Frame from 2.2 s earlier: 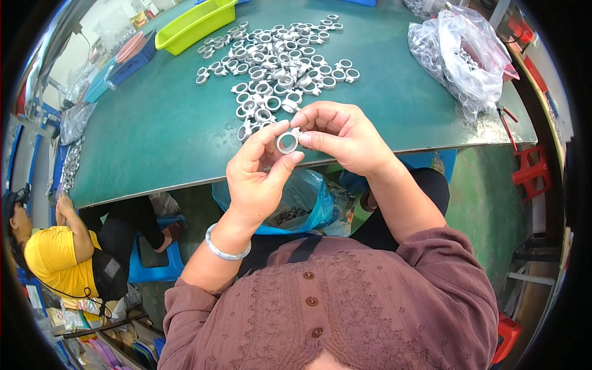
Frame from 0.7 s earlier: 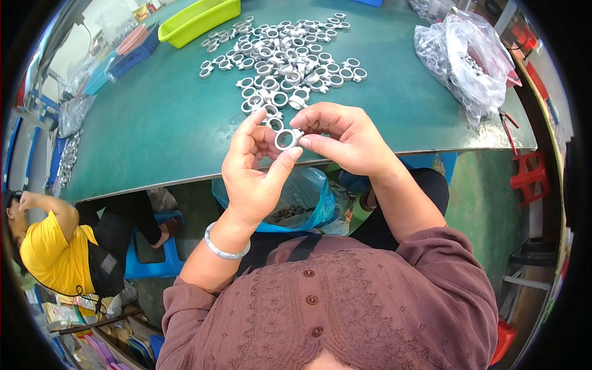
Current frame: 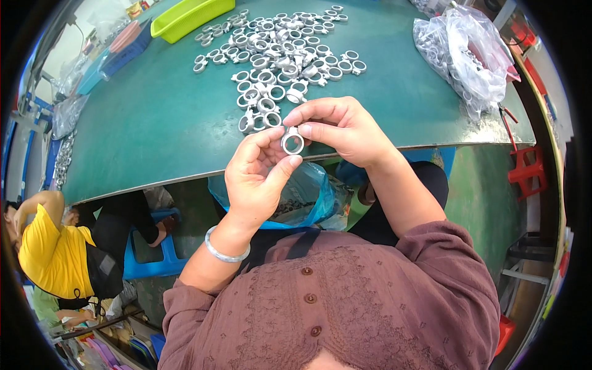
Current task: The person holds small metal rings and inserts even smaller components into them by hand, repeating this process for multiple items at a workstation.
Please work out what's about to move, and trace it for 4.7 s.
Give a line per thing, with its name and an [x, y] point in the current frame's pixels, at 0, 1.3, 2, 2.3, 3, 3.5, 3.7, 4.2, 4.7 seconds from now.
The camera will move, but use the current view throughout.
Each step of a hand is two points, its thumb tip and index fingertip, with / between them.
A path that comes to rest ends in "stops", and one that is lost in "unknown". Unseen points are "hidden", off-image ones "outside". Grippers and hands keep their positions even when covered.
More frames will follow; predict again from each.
silver metal ring with lug: [292, 143] [256, 170] [262, 169] [262, 172] [266, 173] [270, 175] [271, 175] [255, 167] [253, 171]
silver metal ring with lug: [272, 119] [262, 146] [269, 148] [274, 144] [277, 144] [282, 145] [282, 146] [277, 144] [277, 150]
left hand: [297, 160]/[283, 128] [243, 143]/[263, 147] [249, 143]/[269, 147] [249, 143]/[275, 145] [257, 145]/[280, 143] [256, 143]/[285, 150] [260, 143]/[286, 150] [283, 158]/[268, 136] [282, 164]/[265, 142]
right hand: [302, 129]/[288, 123] [280, 148]/[271, 129] [287, 147]/[278, 132] [291, 136]/[280, 127] [294, 137]/[281, 129] [295, 137]/[285, 129] [295, 137]/[285, 129] [296, 139]/[283, 128] [294, 143]/[280, 132]

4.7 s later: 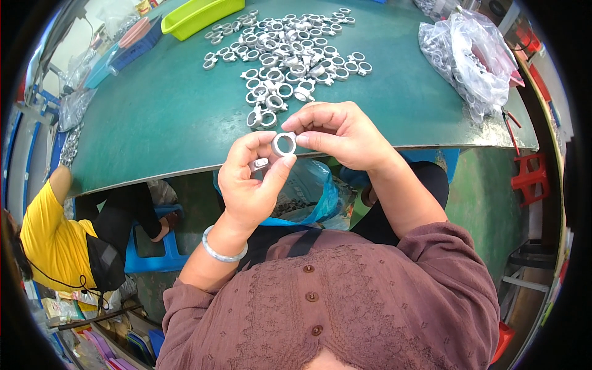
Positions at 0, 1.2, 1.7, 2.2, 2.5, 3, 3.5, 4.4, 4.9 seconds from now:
silver metal ring with lug: [267, 118] [271, 132] [282, 140] [284, 137] [286, 136] [285, 136] [283, 140] stops
left hand: [288, 158]/[272, 136] [280, 143]/[273, 118] [289, 150]/[279, 125] [292, 152]/[278, 122] [292, 152]/[279, 124] [290, 152]/[283, 120] [287, 151]/[275, 116] [287, 150]/[263, 116] [291, 155]/[261, 109]

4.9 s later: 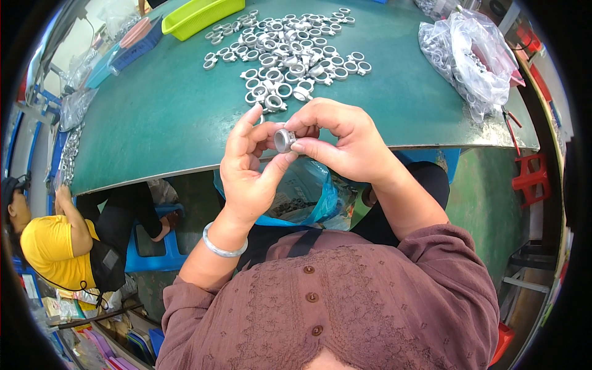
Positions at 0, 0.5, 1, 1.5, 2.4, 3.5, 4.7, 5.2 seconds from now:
silver metal ring with lug: [284, 141] [263, 145] [244, 173] [246, 171] [249, 167] [254, 170] hidden hidden
silver metal ring with lug: [254, 119] [254, 119] [260, 130] [260, 141] [272, 139] [277, 139] hidden hidden
silver metal ring with lug: [273, 102] [273, 102] [273, 102] [273, 102] [273, 102] [273, 102] [272, 115] [269, 136]
left hand: [289, 154]/[260, 108] [269, 160]/[246, 120] [239, 146]/[251, 139] [259, 150]/[258, 131] [276, 155]/[261, 126] [283, 153]/[275, 124] [281, 165]/[282, 154] [253, 139]/[266, 135]
right hand: [299, 144]/[290, 129] [291, 124]/[279, 113] [278, 137]/[271, 133] [279, 148]/[278, 139] [288, 141]/[280, 120] [293, 127]/[284, 122] [283, 121]/[277, 117] [283, 140]/[272, 117]

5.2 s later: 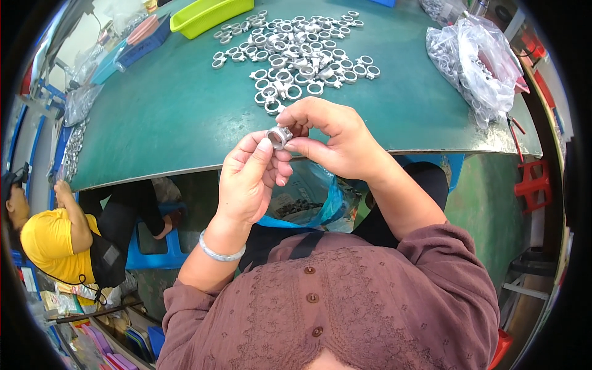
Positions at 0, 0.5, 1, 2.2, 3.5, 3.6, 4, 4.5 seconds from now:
silver metal ring with lug: [311, 96] [311, 96] [311, 96] [311, 96] [303, 111] [302, 112] [315, 120] [308, 119]
left hand: [262, 140]/[275, 136] [267, 141]/[282, 136] [269, 140]/[283, 138] [265, 141]/[280, 136] [289, 184]/[286, 169] [290, 178]/[284, 166] [289, 166]/[285, 153] [291, 163]/[286, 143]
right hand: [292, 142]/[283, 118] [297, 147]/[289, 131] [300, 144]/[291, 129] unknown

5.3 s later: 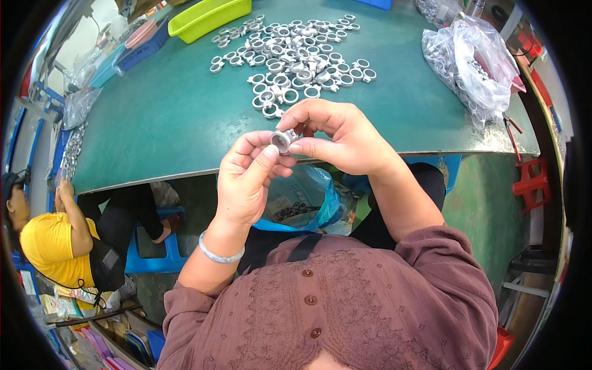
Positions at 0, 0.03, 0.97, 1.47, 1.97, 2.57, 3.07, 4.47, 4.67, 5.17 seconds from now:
silver metal ring with lug: [290, 96] [290, 96] [290, 96] [290, 96] [290, 96] [290, 96] [290, 96] [290, 96] [290, 96] [278, 108]
right hand: [296, 147]/[284, 130] [297, 148]/[283, 130] [300, 141]/[292, 133] [302, 136]/[291, 132] unknown

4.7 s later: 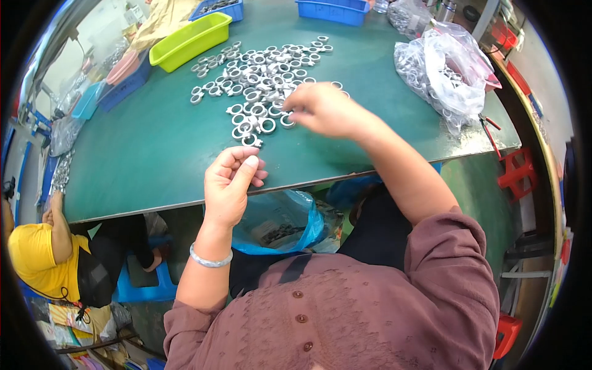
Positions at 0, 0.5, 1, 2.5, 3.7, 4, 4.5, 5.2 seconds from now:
silver metal ring with lug: [267, 125] [255, 140] [262, 156] [262, 163] [243, 191] [240, 188] [235, 182] [245, 182]
silver metal ring with lug: [254, 119] [254, 119] [254, 119] [254, 119] [261, 125] [263, 126] [247, 166] [259, 167]
left hand: [251, 158]/[257, 150] [253, 154]/[253, 138] [267, 167]/[261, 141] [269, 174]/[253, 144] [238, 178]/[246, 166] [242, 178]/[249, 172] [262, 174]/[251, 149] [265, 174]/[254, 149]
right hand: [296, 116]/[290, 105] [269, 149]/[266, 141] [275, 163]/[264, 145] [281, 164]/[270, 151] [269, 130]/[259, 116] [274, 132]/[272, 126] [260, 167]/[256, 167] [272, 169]/[264, 169]

